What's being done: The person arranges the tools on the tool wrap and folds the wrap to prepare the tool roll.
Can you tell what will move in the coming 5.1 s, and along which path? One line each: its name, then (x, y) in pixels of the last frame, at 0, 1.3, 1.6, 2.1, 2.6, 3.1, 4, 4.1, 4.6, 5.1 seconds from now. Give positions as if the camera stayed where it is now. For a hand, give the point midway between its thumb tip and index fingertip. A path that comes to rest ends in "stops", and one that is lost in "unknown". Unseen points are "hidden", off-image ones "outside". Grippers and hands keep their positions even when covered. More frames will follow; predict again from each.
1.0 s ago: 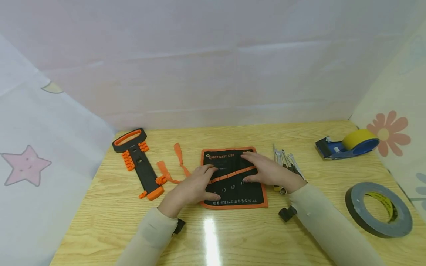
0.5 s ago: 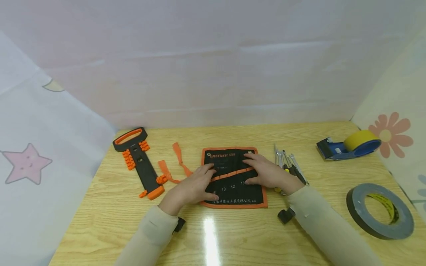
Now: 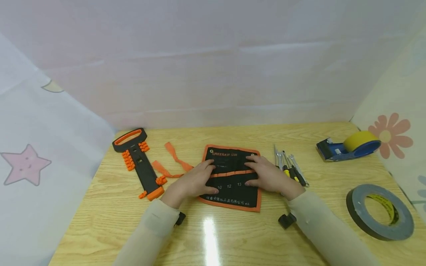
left hand: (212, 178) (209, 182) (209, 185) (208, 181) (209, 176) (210, 173) (209, 188) (209, 188) (208, 185) (209, 179)

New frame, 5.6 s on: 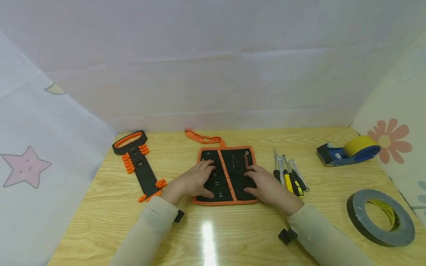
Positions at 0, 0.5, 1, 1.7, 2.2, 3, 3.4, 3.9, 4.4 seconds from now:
right hand: (239, 183) (239, 182) (239, 181) (244, 175) (259, 173) (272, 182) (270, 185) (270, 185) (274, 179)

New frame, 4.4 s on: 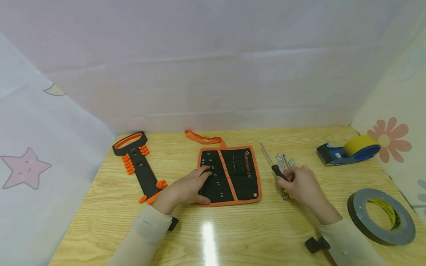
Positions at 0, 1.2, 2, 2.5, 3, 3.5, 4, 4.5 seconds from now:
black-handled flathead screwdriver: (276, 169) (272, 172) (272, 185) (271, 187) (266, 188) (260, 189) (255, 190) (251, 191)
right hand: (274, 179) (276, 178) (277, 185) (276, 186) (272, 186) (265, 188) (261, 189) (256, 191)

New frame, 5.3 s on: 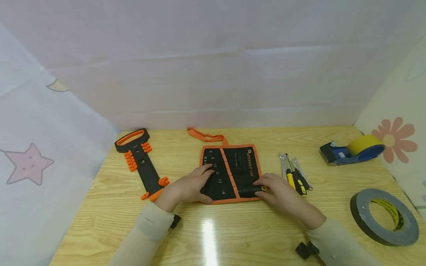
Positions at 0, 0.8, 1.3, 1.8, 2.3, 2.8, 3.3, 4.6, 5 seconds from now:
right hand: (249, 190) (245, 188) (241, 190) (240, 190) (244, 186) (264, 176) (277, 173) stops

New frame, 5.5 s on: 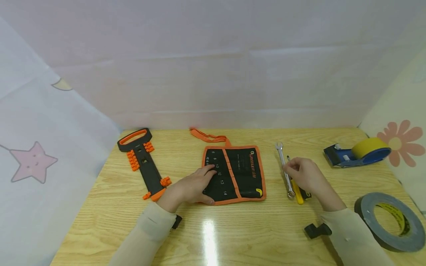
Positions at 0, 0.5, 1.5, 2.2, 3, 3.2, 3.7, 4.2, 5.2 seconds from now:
silver combination wrench: (285, 169) (285, 163) (277, 166) (270, 170) (263, 177) (260, 179) (256, 181) (248, 181) (250, 182)
right hand: (278, 168) (277, 163) (271, 168) (266, 173) (258, 179) (257, 181) (253, 182) (247, 182) (252, 180)

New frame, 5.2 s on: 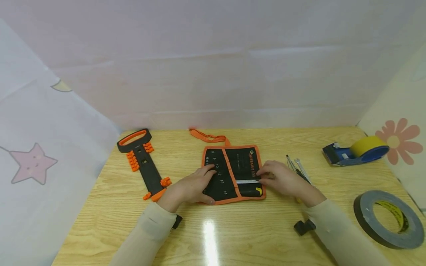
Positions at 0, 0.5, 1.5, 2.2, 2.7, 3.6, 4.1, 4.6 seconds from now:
right hand: (252, 180) (264, 182) (254, 180) (247, 181) (244, 183) (246, 180) (262, 180) (280, 183)

